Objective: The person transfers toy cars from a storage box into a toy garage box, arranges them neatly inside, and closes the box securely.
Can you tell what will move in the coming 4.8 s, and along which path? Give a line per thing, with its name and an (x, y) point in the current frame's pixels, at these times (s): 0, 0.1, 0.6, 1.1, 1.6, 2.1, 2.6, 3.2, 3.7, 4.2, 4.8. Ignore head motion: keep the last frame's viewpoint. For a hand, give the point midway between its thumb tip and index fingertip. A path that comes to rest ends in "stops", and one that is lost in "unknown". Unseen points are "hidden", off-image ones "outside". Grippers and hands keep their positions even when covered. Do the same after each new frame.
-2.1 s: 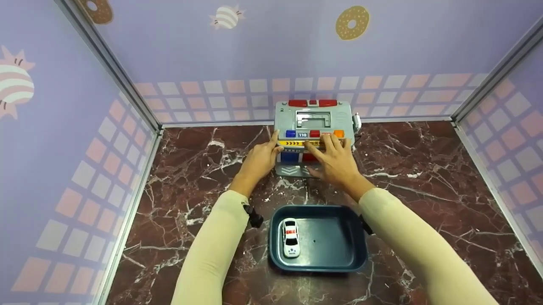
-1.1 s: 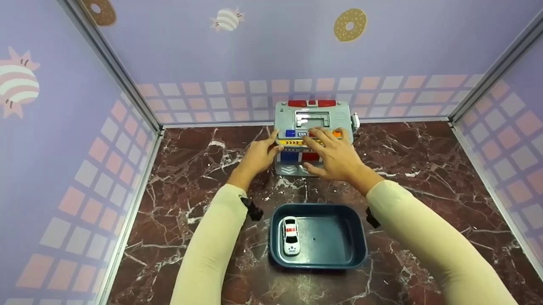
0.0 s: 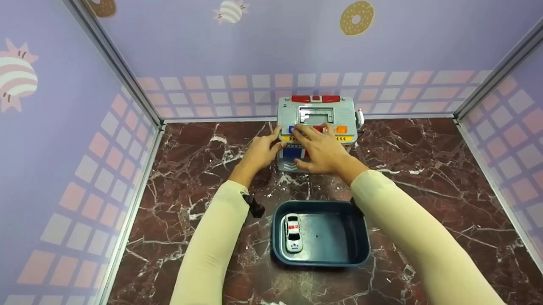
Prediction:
right hand: (290, 142) (289, 142) (291, 143) (292, 144) (292, 145) (294, 148) (301, 155) (311, 176) (310, 192) (303, 209) (295, 225)

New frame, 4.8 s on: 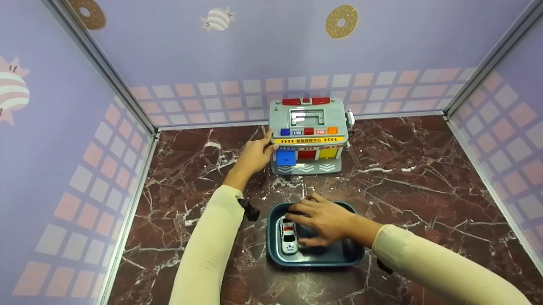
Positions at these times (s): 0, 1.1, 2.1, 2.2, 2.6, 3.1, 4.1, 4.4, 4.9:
white toy police car: (288, 235) (288, 234) (290, 232) (291, 231) (293, 227) (299, 211) (312, 180) stops
right hand: (290, 226) (283, 237) (284, 235) (285, 235) (288, 232) (294, 216) (306, 183) stops

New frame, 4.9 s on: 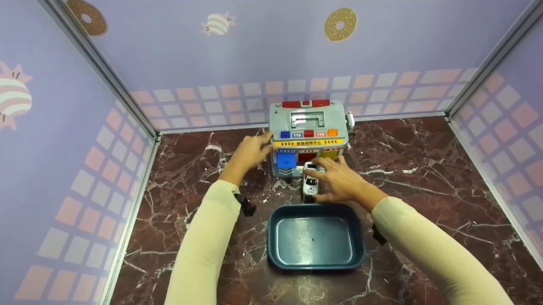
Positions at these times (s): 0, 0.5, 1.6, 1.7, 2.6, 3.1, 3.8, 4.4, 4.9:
white toy police car: (311, 180) (302, 182) (288, 181) (288, 182) (288, 180) stops
right hand: (306, 181) (297, 185) (283, 183) (283, 182) (283, 180) (284, 181) (286, 179) (286, 183) (287, 184)

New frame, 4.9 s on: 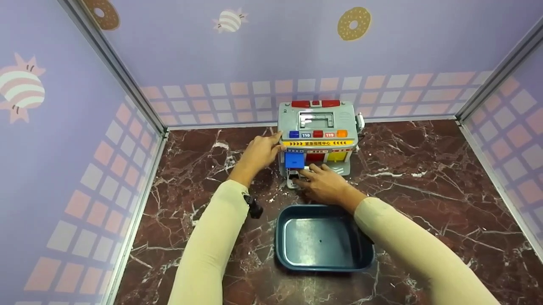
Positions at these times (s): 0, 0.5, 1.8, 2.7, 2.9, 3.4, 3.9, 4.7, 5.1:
right hand: (294, 184) (294, 182) (301, 177) (301, 176) (300, 176) (301, 175) (302, 172) (299, 172) (298, 176)

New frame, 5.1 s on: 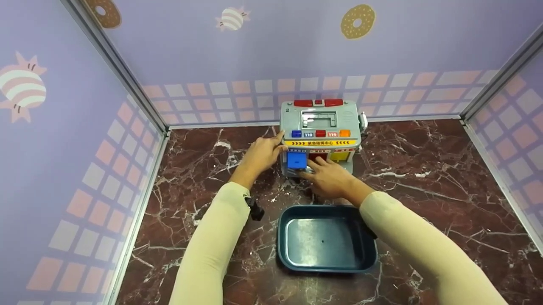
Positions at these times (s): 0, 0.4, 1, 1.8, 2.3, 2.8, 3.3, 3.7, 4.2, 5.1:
right hand: (300, 176) (303, 178) (307, 173) (303, 162) (298, 157) (296, 154) (292, 152) (291, 151) stops

